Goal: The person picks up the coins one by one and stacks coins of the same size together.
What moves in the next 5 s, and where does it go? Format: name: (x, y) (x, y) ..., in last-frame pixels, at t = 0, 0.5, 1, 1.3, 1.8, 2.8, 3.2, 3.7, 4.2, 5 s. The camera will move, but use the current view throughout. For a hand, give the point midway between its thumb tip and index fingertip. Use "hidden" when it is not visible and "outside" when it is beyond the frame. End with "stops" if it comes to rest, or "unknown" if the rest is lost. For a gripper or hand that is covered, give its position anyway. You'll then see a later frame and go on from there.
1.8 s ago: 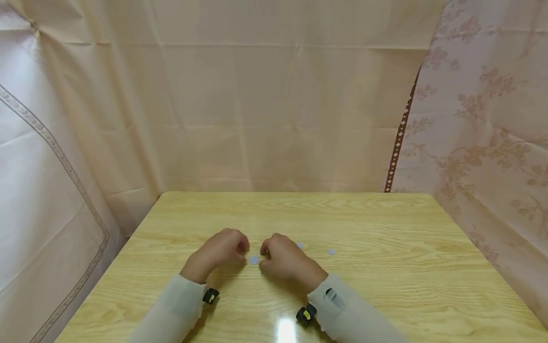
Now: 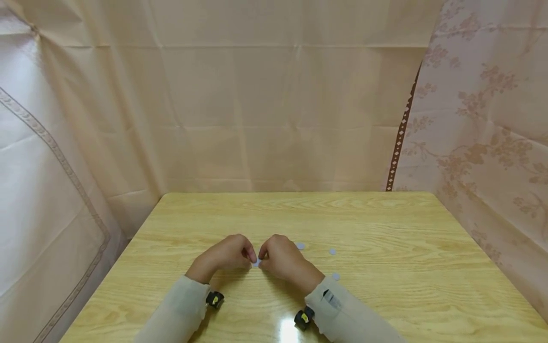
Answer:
silver coin: (255, 263) (256, 263) (256, 262) (257, 262) (258, 261) (266, 259) (274, 266) (280, 273) (284, 284) (285, 286)
left hand: (252, 263) (252, 264) (253, 264) (254, 264) (256, 263) (265, 261) (274, 267) (279, 276) (282, 287) (281, 288)
right hand: (260, 262) (260, 261) (260, 261) (260, 262) (261, 264) (269, 263) (277, 268) (284, 277) (287, 287) (289, 287)

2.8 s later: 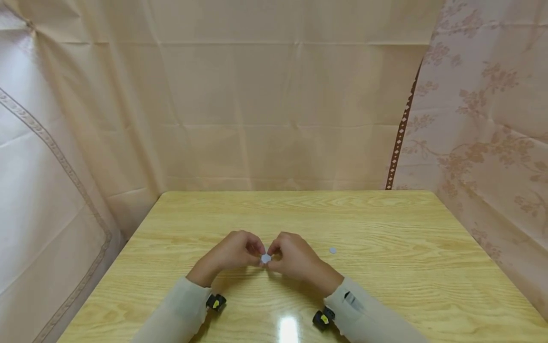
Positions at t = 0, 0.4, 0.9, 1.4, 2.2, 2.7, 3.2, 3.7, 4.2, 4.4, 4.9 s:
silver coin: (265, 258) (274, 265) (280, 272) (284, 283) stops
left hand: (265, 260) (273, 266) (278, 275) (281, 286) (280, 287) (280, 287) (277, 286) (269, 250) (261, 235) (261, 238) (263, 243)
right hand: (268, 262) (276, 267) (284, 276) (287, 286) stops

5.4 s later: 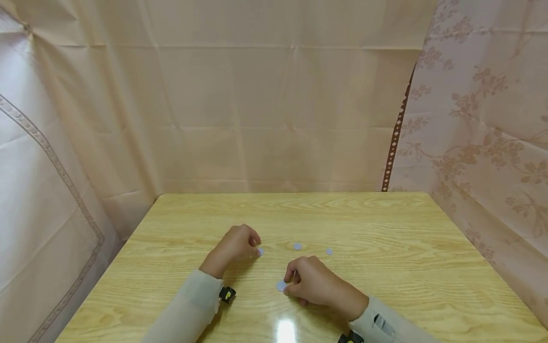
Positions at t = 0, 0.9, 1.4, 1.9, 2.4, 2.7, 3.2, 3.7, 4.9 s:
silver coin: (260, 252) (261, 252) (262, 252) (264, 252) (266, 253) (266, 252) (266, 250) (269, 252) (278, 268)
left hand: (261, 249) (261, 253) (262, 253) (264, 253) (267, 252) (268, 252) (267, 248) (269, 249) (277, 265)

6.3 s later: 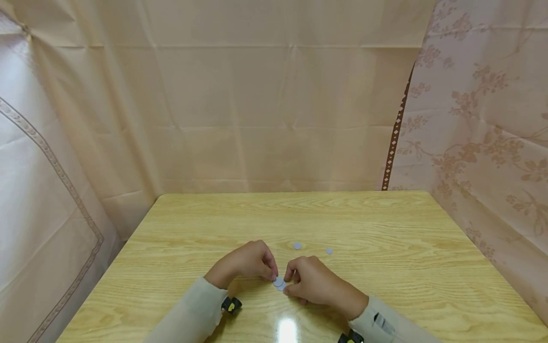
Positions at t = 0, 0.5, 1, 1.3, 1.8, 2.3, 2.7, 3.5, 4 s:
silver coin: (278, 282) (279, 284) (281, 285) (281, 284) (280, 284) (276, 282) (269, 279) stops
right hand: (286, 288) (286, 288) (286, 289) (286, 288) (286, 288) (282, 285) (276, 282) (278, 279) (292, 266)

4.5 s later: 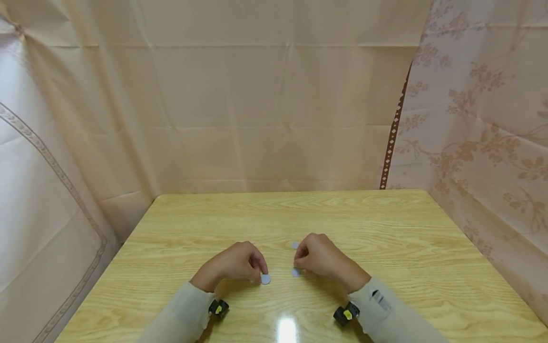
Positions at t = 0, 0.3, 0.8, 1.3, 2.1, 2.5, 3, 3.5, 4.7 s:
silver coin: (265, 279) (265, 279) (267, 279) (267, 280) (262, 275) (262, 274) (259, 272) stops
silver coin: (295, 272) (295, 272) (295, 273) (294, 273) (295, 276) (296, 281) stops
left hand: (262, 278) (264, 280) (265, 281) (264, 281) (260, 276) (260, 276) (258, 274) (258, 273) (283, 234)
right hand: (296, 266) (296, 269) (297, 272) (297, 275) (297, 278) (299, 283) stops

